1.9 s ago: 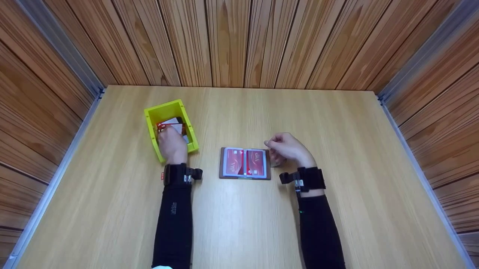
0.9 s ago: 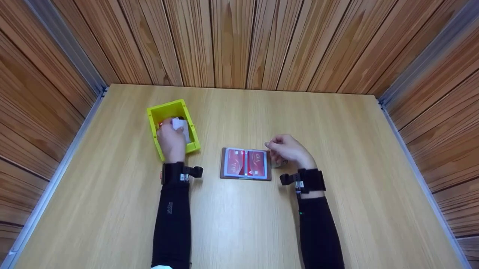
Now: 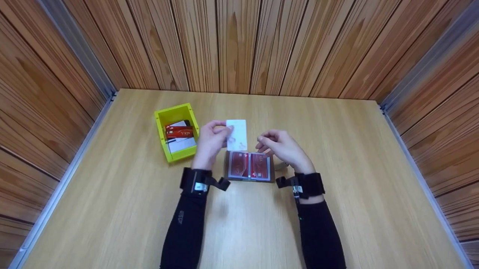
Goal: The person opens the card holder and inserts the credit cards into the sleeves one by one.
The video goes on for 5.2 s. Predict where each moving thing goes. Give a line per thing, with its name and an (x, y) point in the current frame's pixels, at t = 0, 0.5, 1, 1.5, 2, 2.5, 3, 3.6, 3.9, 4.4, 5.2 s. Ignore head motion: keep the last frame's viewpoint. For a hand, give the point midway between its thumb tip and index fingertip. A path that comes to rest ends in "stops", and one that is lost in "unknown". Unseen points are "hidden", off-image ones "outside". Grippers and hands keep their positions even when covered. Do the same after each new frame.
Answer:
white patterned card: (237, 135) (258, 141) (281, 133) (280, 134) (278, 135) (277, 137) (276, 139) (272, 140) (272, 140) (267, 147) (263, 150)
left hand: (233, 126) (254, 135) (267, 164) (269, 167) (245, 157) (240, 156) stops
right hand: (262, 140) (269, 142) (290, 135) (290, 136) (288, 137) (287, 139) (285, 141) (283, 143) (282, 142) (277, 148) (273, 152)

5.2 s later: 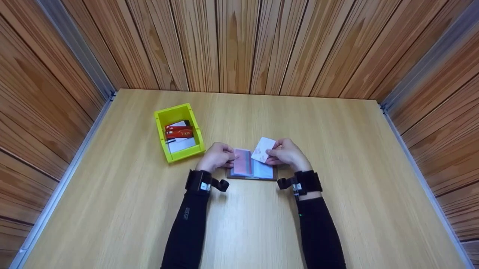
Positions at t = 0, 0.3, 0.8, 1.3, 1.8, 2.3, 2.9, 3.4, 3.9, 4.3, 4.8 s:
white patterned card: (263, 150) (263, 147) (261, 151) (260, 152) (256, 159) (252, 161) (250, 160) (248, 161) (248, 162) (246, 161) (244, 161)
right hand: (273, 152) (273, 149) (271, 154) (270, 155) (266, 159) (263, 159) (260, 160) (259, 161) (258, 163) (257, 163) (254, 162)

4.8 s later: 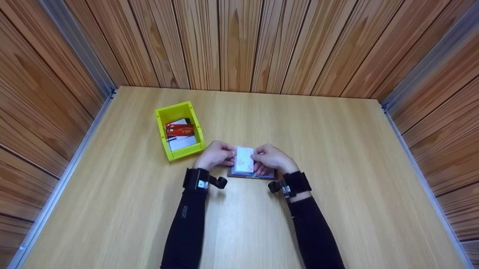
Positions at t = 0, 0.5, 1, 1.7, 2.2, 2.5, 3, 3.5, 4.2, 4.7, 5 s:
left hand: (239, 154) (239, 154) (239, 154) (239, 155) (226, 136) (198, 120) (192, 123) (192, 130) stops
right hand: (255, 161) (256, 162) (255, 160) (257, 159) (269, 145) (277, 138) stops

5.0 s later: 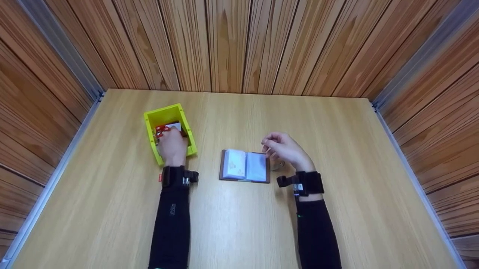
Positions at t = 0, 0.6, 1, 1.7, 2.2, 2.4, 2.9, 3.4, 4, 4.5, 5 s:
red VIP card: (169, 132) (161, 129) (197, 109) (256, 126) (249, 132) (246, 138) (236, 148) (238, 158) stops
left hand: (183, 137) (175, 126) (205, 114) (256, 137) (246, 131) (248, 135) (237, 144) (239, 157) stops
right hand: (267, 143) (267, 143) (265, 139) (265, 128) (260, 133) (256, 137) (264, 145) (262, 162) (261, 163) (260, 162) (259, 159)

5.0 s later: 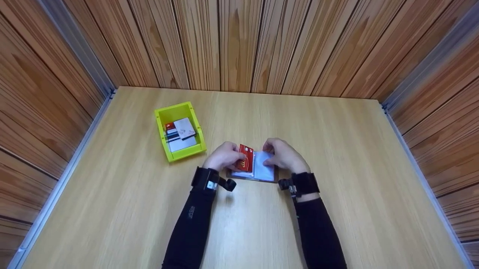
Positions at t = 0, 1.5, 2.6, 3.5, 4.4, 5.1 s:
red VIP card: (245, 158) (250, 161) (254, 164) (258, 163) (259, 165) (266, 165)
left hand: (247, 158) (251, 160) (257, 162) (257, 160) (251, 162) (260, 164)
right hand: (267, 158) (268, 151) (276, 161) (278, 163) (277, 160) (276, 157)

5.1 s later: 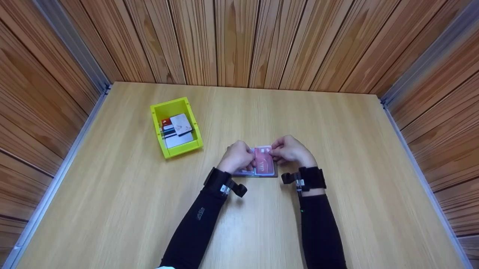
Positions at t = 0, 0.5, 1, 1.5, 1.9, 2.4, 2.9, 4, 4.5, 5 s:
white patterned card: (181, 124) (181, 124) (181, 124) (181, 123) (181, 122) (181, 121) (181, 119) (187, 99) (252, 112) (263, 121)
left hand: (257, 160) (259, 160) (247, 143) (186, 115) (187, 122) (184, 123) (184, 123) (188, 109) (248, 121) (261, 130)
right hand: (274, 153) (274, 155) (277, 148) (285, 136) (284, 137) (283, 139) (283, 139) (275, 135) (272, 123) (274, 124)

